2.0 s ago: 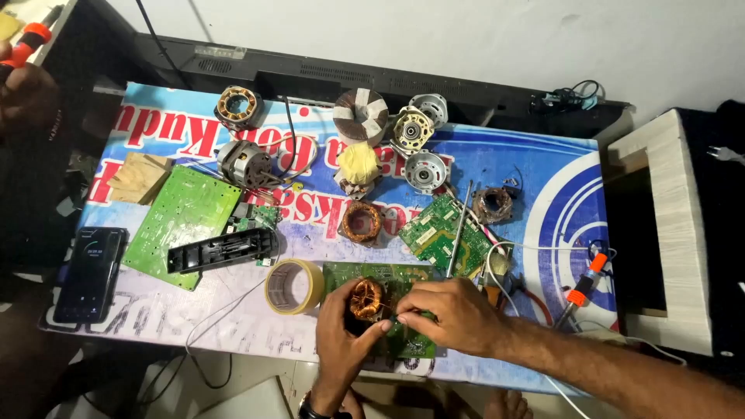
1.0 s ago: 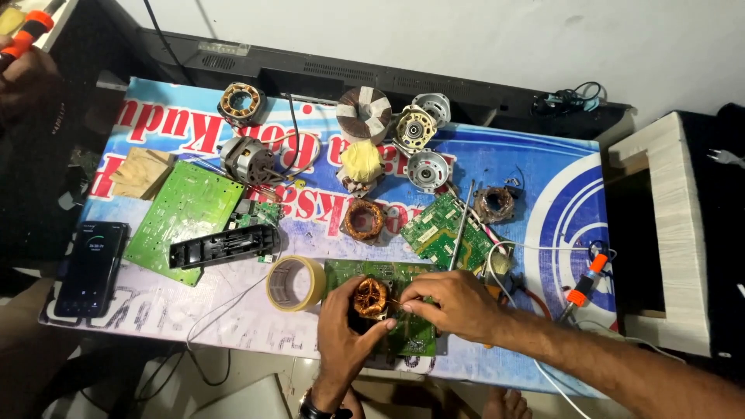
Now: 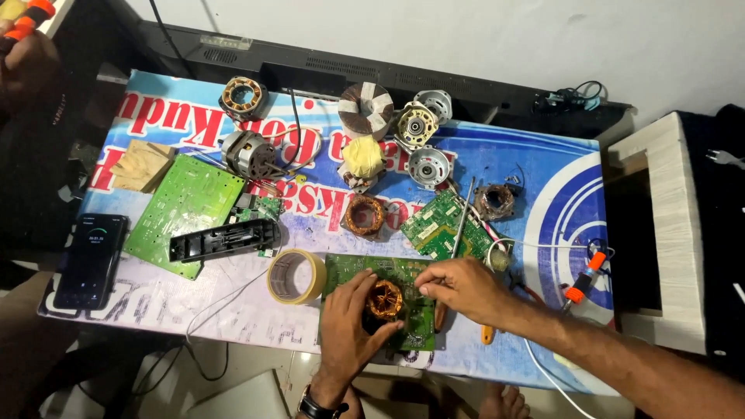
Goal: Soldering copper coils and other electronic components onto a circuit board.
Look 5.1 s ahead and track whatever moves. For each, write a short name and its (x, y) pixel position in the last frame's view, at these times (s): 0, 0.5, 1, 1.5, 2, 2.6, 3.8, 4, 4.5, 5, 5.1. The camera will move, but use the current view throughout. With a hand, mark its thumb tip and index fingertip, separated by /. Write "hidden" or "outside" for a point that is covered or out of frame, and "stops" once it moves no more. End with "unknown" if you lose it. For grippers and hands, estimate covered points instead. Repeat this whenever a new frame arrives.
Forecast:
left hand: (405, 322)/(374, 275) (397, 308)/(394, 295) (381, 307)/(384, 317) (396, 323)/(381, 285) (400, 321)/(370, 270) stops
right hand: (421, 290)/(417, 287) (412, 305)/(406, 302) (403, 305)/(398, 302) (410, 296)/(413, 298) (411, 293)/(422, 298) (398, 288)/(407, 291) (405, 295)/(406, 302) (408, 295)/(408, 300) (406, 304)/(406, 310) (412, 306)/(412, 308) (412, 305)/(412, 305)

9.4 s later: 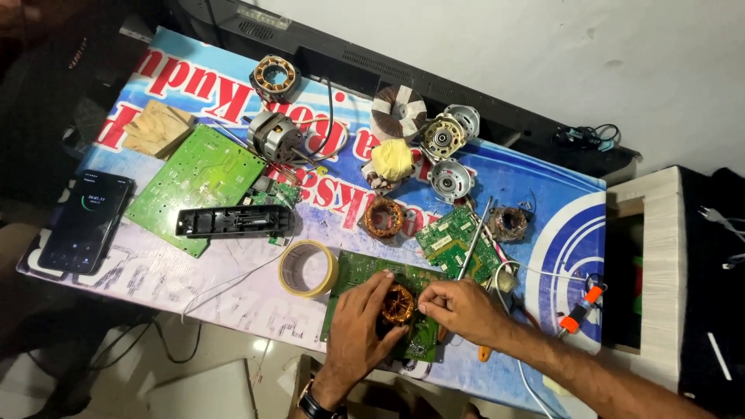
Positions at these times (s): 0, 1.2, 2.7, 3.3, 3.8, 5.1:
left hand: (409, 324)/(389, 274) (410, 322)/(390, 274) (410, 323)/(390, 274) (409, 324)/(390, 274) (409, 324)/(391, 275) (416, 331)/(413, 322)

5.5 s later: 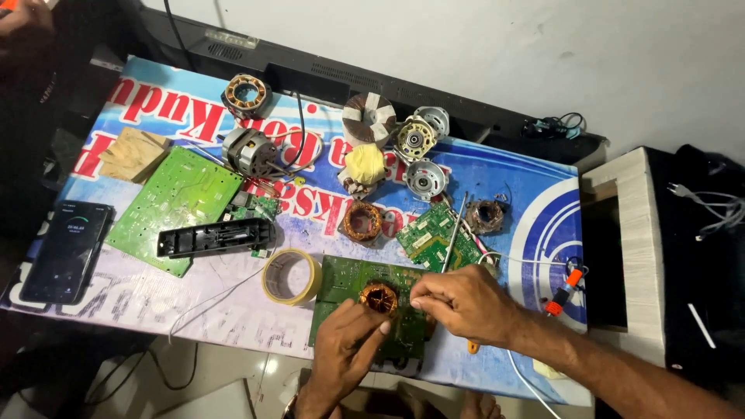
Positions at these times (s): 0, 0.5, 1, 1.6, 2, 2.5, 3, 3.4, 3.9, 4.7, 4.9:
left hand: (389, 322)/(389, 325) (393, 326)/(358, 276) (398, 320)/(364, 273) (399, 323)/(365, 278) (401, 323)/(367, 278) stops
right hand: (413, 301)/(415, 303) (426, 294)/(440, 301) (432, 292)/(441, 303) (420, 287)/(430, 299) (424, 288)/(438, 305) (427, 289)/(438, 304) (418, 291)/(426, 306) (417, 292)/(418, 293) (414, 301)/(414, 299) (420, 307)/(417, 307) (420, 306)/(418, 307)

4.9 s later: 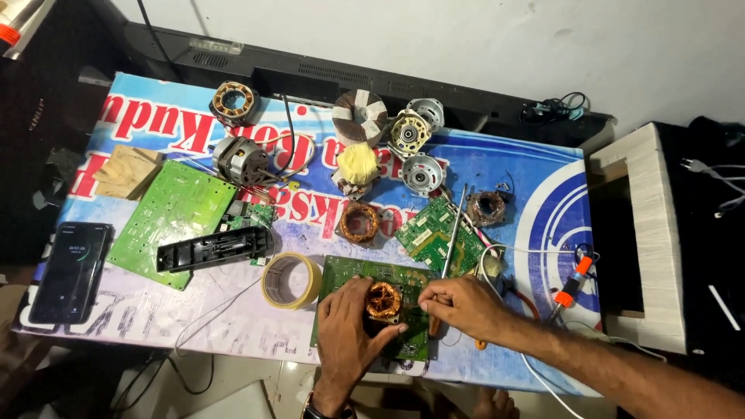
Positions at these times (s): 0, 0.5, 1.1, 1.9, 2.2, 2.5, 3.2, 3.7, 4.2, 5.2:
small copper-wound stator coil: (382, 301) (384, 304) (389, 305) (402, 312) (402, 312) (400, 311) (387, 275) stops
left hand: (408, 326)/(370, 281) (408, 328)/(373, 282) (390, 308)/(378, 296) (324, 275)/(331, 277) (340, 265)/(342, 266) (398, 255)/(388, 258) (329, 283)/(324, 286) (371, 347)/(363, 338) (355, 367)/(348, 357) outside
right hand: (423, 305)/(421, 306) (413, 312)/(413, 314) (412, 310)/(414, 317) (477, 288)/(466, 299) (502, 283)/(491, 294) (484, 295)/(474, 291) (489, 170)/(505, 165) (453, 194)/(453, 209) (462, 119)/(467, 126) (469, 159)/(466, 162)

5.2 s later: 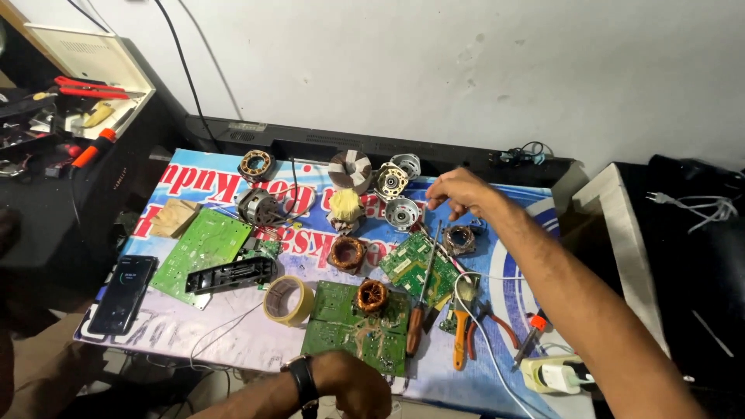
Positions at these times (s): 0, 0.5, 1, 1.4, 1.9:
small copper-wound stator coil: (371, 296) (371, 296) (373, 293) (380, 280) (372, 272)
left hand: outside (350, 371)/(343, 371) (289, 290)/(281, 303) (264, 291)/(260, 304) (256, 281)/(237, 295)
right hand: (429, 194)/(428, 197) (397, 223)/(394, 226) (401, 260)/(397, 258) (421, 253)/(417, 253) (440, 247)/(434, 248)

